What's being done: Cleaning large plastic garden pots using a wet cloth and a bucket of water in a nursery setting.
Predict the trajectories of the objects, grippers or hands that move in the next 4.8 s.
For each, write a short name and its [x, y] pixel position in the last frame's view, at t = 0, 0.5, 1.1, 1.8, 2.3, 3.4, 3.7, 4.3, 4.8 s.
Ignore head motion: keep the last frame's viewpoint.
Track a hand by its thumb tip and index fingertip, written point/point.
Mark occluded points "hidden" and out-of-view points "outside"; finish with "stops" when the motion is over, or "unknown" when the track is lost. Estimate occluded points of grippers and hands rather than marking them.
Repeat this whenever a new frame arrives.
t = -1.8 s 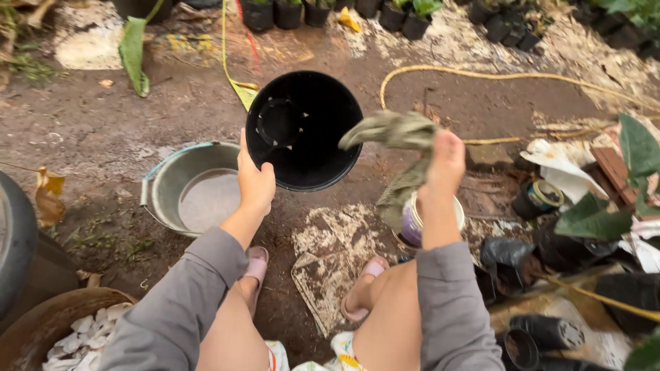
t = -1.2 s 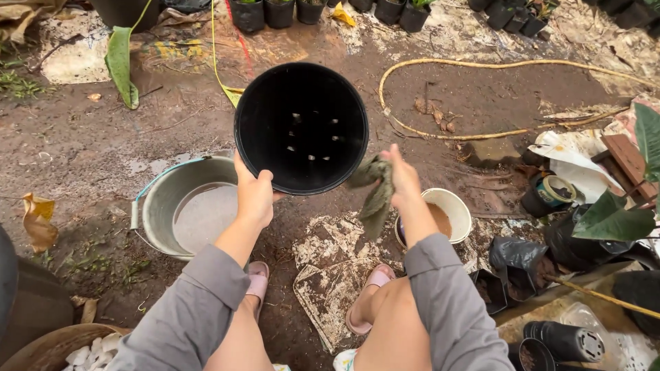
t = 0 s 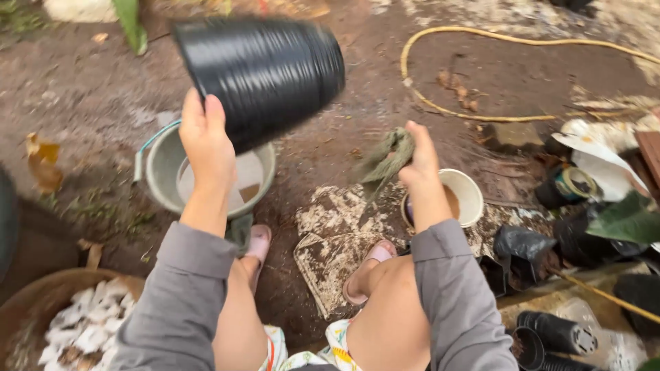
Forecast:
large black plastic pot: [260, 79] [300, 152] [363, 223] stops
olive green knitted cloth: [387, 160] [421, 142] [431, 155] hidden hidden [231, 183] [230, 192] [213, 171] [212, 153]
smooth grey-green cloth: [239, 232] [239, 232] [236, 230] [233, 228] [124, 273] [110, 253] stops
left hand: [208, 98]/[206, 76] [306, 196]/[323, 182] [277, 227]/[285, 208] [242, 246]/[239, 246] [77, 302]/[64, 303] [223, 186]/[220, 179] [226, 194]/[222, 183] [208, 183]/[206, 166] [204, 151]/[195, 148]
right hand: [407, 125]/[403, 130] [436, 138]/[439, 140] [452, 147]/[450, 138] unknown

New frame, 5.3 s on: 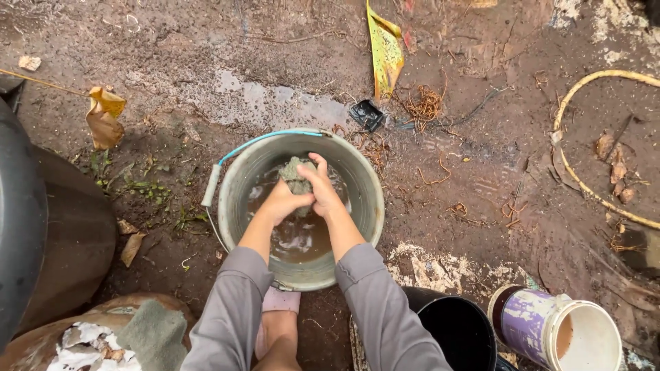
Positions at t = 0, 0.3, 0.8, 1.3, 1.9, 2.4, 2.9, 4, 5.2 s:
large black plastic pot: [454, 330] [454, 330] [454, 330] [454, 330] [454, 330] [454, 330] [454, 330] [454, 330] [447, 303]
olive green knitted cloth: [298, 180] [296, 185] [312, 196] [319, 211] [316, 196] [322, 199] [319, 211] outside outside
left hand: [318, 197]/[303, 169] [310, 205]/[306, 181] [326, 231]/[328, 203] [318, 222]/[313, 208] [334, 219]/[318, 180] [331, 233]/[330, 216] [316, 218]/[312, 208] outside [464, 359]/[448, 348]
right hand: [302, 159]/[310, 151] [298, 171]/[301, 159] [312, 211]/[298, 195] [323, 210]/[321, 202] [330, 209]/[326, 175] [317, 203]/[309, 199] [323, 216]/[321, 205] outside outside

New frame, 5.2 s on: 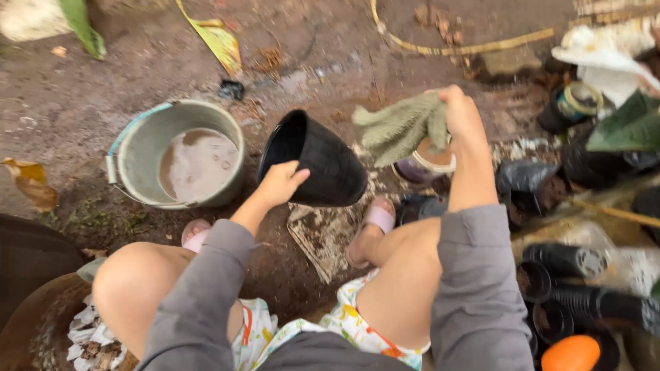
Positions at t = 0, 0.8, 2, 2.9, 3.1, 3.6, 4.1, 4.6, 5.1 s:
large black plastic pot: [312, 160] [276, 124] [237, 98] [254, 105] [252, 107] [242, 113] [233, 112] [233, 111] [253, 112]
olive green knitted cloth: [404, 126] [321, 111] [336, 83] [331, 102] [351, 82] [354, 146] [346, 108] [353, 104] [249, 98]
left hand: [309, 171]/[303, 174] [269, 126]/[285, 137] [201, 77]/[211, 70] [228, 96]/[240, 94] [226, 97]/[237, 95] [207, 93]/[218, 90] [197, 89]/[210, 84] [199, 91]/[212, 86] [240, 102]/[252, 95]
right hand: [434, 91]/[442, 97] [286, 94]/[305, 76] [361, 98]/[376, 33] [343, 81]/[353, 73] [370, 61]/[369, 72] [371, 84]/[381, 73] [367, 76]/[374, 77] [373, 74]/[390, 27] [246, 131]/[237, 38]

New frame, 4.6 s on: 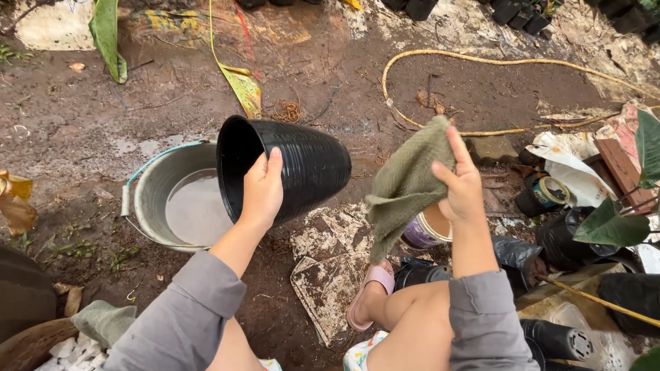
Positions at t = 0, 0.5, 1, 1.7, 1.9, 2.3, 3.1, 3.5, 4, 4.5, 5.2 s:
large black plastic pot: [286, 168] [300, 170] [306, 164] [308, 150] [310, 154] [326, 181] [332, 201] [338, 189] [316, 170] [325, 125] [331, 104]
olive green knitted cloth: [409, 183] [345, 174] [341, 169] [362, 164] [369, 153] [361, 199] [377, 216] [415, 199] [366, 134] [373, 109] [339, 217]
left hand: [274, 151]/[280, 146] [303, 165]/[309, 158] [290, 163]/[293, 153] [294, 179]/[312, 177] [303, 171]/[319, 176] [345, 210]/[349, 190] [293, 175]/[306, 174] [275, 159]/[283, 152] [255, 144]/[267, 137] [269, 139]/[310, 129] [244, 145]/[285, 131]
right hand: [434, 163]/[452, 128] [335, 203]/[346, 123] [343, 173]/[343, 138] [375, 137]/[371, 113] [343, 176]/[339, 146] [351, 139]/[337, 124] [344, 146]/[331, 150] [384, 155]/[370, 143] [354, 191]/[345, 155] [364, 139]/[364, 105] [376, 156]/[369, 139]

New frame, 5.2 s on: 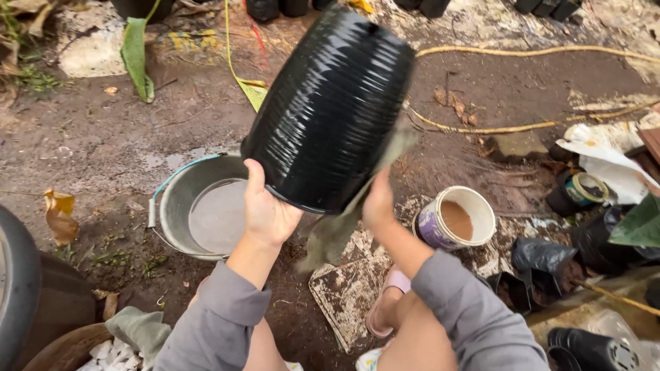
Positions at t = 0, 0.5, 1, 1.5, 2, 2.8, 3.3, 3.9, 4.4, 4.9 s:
large black plastic pot: [330, 111] [314, 127] [316, 163] [308, 191] [323, 245] [320, 212] [322, 216] [332, 218] [332, 199] [347, 207]
olive green knitted cloth: [345, 222] [340, 182] [359, 172] [351, 191] [364, 217] [365, 213] [367, 229] [366, 205] [374, 204] [410, 212]
left hand: [247, 156]/[286, 140] [257, 155]/[302, 140] [330, 210]/[331, 210] [328, 192]/[332, 198] [329, 201]/[349, 203] [361, 273]/[349, 232] [351, 249]/[344, 246] [292, 206]/[306, 216] [294, 218]/[304, 239] [278, 215]/[289, 229]
right hand: [378, 159]/[373, 143] [323, 211]/[317, 193] [341, 179]/[339, 170] [321, 210]/[313, 192] [321, 203]/[305, 190] [338, 200]/[320, 186] [354, 166]/[341, 178] [355, 217]/[338, 189] [380, 177]/[362, 156] [399, 173]/[388, 170]

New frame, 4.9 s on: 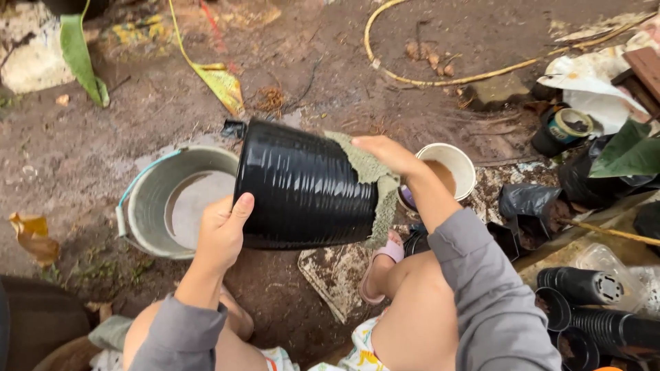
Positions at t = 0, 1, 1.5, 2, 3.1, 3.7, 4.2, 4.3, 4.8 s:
large black plastic pot: [309, 185] [305, 180] [285, 168] [280, 186] [283, 175] [242, 172] [245, 155] [247, 150] [243, 129]
olive green knitted cloth: [376, 180] [368, 173] [335, 183] [326, 186] [374, 164] [300, 195] [375, 160] [383, 146] [344, 148]
left hand: [238, 205]/[252, 218] [260, 207]/[262, 177] [223, 177]/[234, 197] [266, 202]/[282, 212] [180, 165]/[201, 185] [162, 170]/[183, 193] [147, 171]/[173, 186] [154, 168]/[179, 181] [150, 176]/[166, 167]
right hand: [358, 141]/[349, 140] [350, 140]/[340, 133] [339, 162]/[331, 139] [275, 192]/[261, 154] [318, 188]/[326, 138] [296, 226]/[295, 190] [388, 123]/[379, 126] [402, 123]/[390, 119] [363, 130]/[357, 112]

